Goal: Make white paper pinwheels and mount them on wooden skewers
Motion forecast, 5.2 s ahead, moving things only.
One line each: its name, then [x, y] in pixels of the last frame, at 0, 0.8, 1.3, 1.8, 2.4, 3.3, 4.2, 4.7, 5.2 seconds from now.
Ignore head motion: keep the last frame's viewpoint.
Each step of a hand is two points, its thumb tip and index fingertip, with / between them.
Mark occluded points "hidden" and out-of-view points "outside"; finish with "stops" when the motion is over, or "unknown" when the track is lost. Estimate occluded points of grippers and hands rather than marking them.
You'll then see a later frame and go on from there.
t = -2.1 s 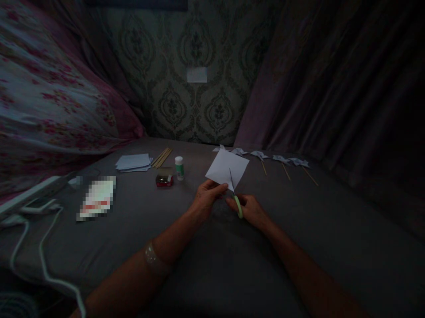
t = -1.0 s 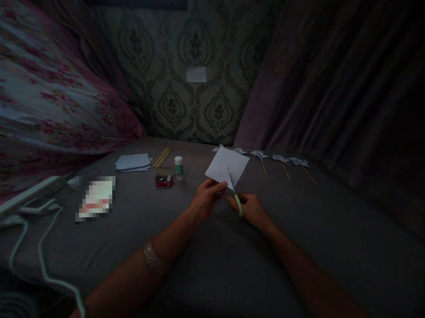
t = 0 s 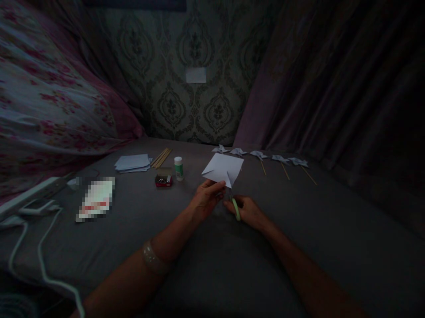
white paper square: [223, 168] [219, 170] [231, 178] [236, 188] [232, 185] [233, 173] [214, 164] [216, 165] [217, 166]
green-handled scissors: [234, 200] [256, 182] [268, 178] [264, 180] [257, 183] [261, 181] [235, 199] stops
left hand: [227, 183]/[221, 183] [222, 181]/[219, 185] [225, 189]/[227, 187] [224, 194]/[228, 195] [220, 185]/[218, 185] [234, 188]/[229, 192] [218, 175]/[212, 180] [219, 178]/[215, 182] [220, 178]/[215, 182]
right hand: [223, 203]/[232, 211] [245, 180]/[243, 189] [256, 176]/[253, 182] [251, 182]/[252, 185] [245, 188]/[248, 188] [248, 183]/[249, 185] [226, 203]/[231, 214] stops

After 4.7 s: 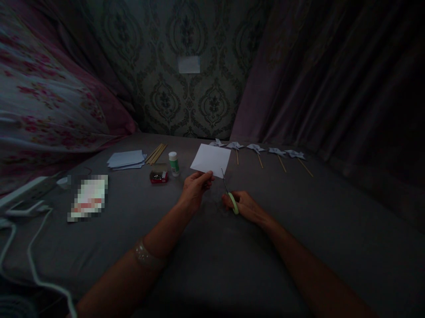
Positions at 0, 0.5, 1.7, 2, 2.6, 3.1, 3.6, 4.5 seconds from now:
white paper square: [211, 160] [212, 161] [212, 158] [212, 157] [219, 160] [221, 162] stops
left hand: [214, 172]/[210, 177] [215, 173]/[210, 177] [215, 172]/[210, 177] [215, 172]/[210, 176] [219, 175]/[217, 180] stops

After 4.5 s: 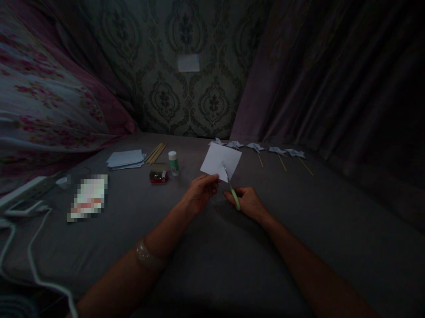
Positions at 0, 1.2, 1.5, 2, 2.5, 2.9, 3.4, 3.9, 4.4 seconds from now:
white paper square: [221, 162] [229, 179] [229, 180] [227, 175] [235, 168] [229, 173] [214, 167] [208, 161] [211, 164]
green-handled scissors: [232, 188] [260, 171] [254, 174] [250, 176] [260, 172] [255, 175] [243, 181] [232, 191] [231, 193]
left hand: [220, 176]/[217, 179] [219, 188]/[224, 186] [216, 188]/[219, 189] [214, 176]/[213, 177] [220, 176]/[219, 180] [229, 184]/[224, 188] [217, 174]/[211, 177] stops
right hand: [223, 193]/[231, 203] [249, 173]/[247, 180] [242, 178]/[243, 181] [238, 181]/[240, 181] [247, 175]/[248, 179] [241, 179]/[242, 182] [231, 183]/[236, 193] [227, 191]/[226, 206] [223, 195]/[228, 209]

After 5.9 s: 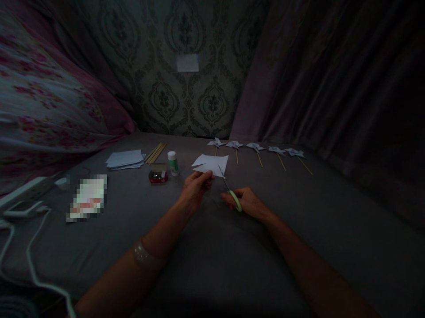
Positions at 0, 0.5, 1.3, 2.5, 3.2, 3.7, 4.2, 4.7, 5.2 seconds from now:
white paper square: [211, 163] [211, 163] [214, 162] [219, 163] [219, 162] [219, 163] [220, 174] [232, 187] [230, 187]
green-handled scissors: [230, 191] [230, 190] [230, 190] [231, 188] [232, 188] [232, 190] [264, 198] [266, 201] [249, 200]
left hand: [215, 172]/[210, 176] [215, 172]/[209, 176] [216, 172]/[213, 176] [220, 176]/[219, 181] [220, 176]/[218, 181] [219, 177]/[216, 180] [219, 182]/[218, 182] [224, 189]/[221, 185] [229, 185]/[226, 183]
right hand: [220, 195]/[229, 207] [221, 196]/[230, 206] [221, 196]/[230, 206] [222, 193]/[232, 204] [223, 193]/[231, 204] [222, 196]/[232, 206] [254, 205]/[261, 214] [256, 210]/[268, 218] [239, 207]/[251, 214]

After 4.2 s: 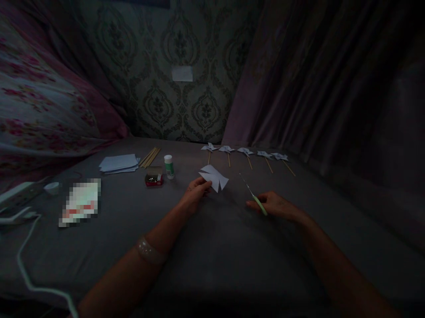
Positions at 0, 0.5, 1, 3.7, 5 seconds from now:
white paper square: [214, 177] [225, 189] [223, 189] stops
green-handled scissors: [254, 196] [256, 199] [242, 199] hidden [292, 204]
green and white glue stick: [169, 167] [169, 167] [169, 167] [166, 165] [210, 178]
left hand: [214, 183]/[213, 184] [218, 190]/[216, 186] [223, 185]/[220, 184] [171, 164]/[164, 159] [209, 174]/[205, 179]
right hand: [245, 203]/[252, 212] [248, 207]/[259, 214] [233, 206]/[244, 212] [272, 191]/[277, 187] [215, 182]/[216, 181]

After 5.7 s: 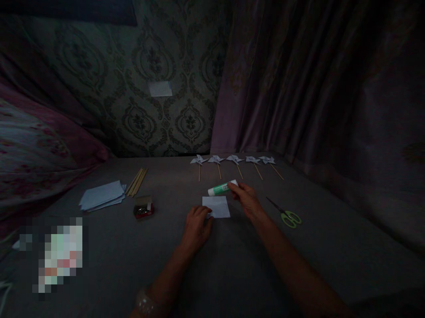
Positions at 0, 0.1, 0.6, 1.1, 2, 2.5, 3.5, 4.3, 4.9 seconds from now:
green and white glue stick: [222, 188] [224, 186] [220, 187] [220, 193] [216, 194] stops
right hand: [228, 184]/[230, 188] [227, 178]/[228, 181] [219, 183]/[220, 183] [218, 191]/[218, 191] [212, 198]/[213, 195] [214, 200]/[216, 195] stops

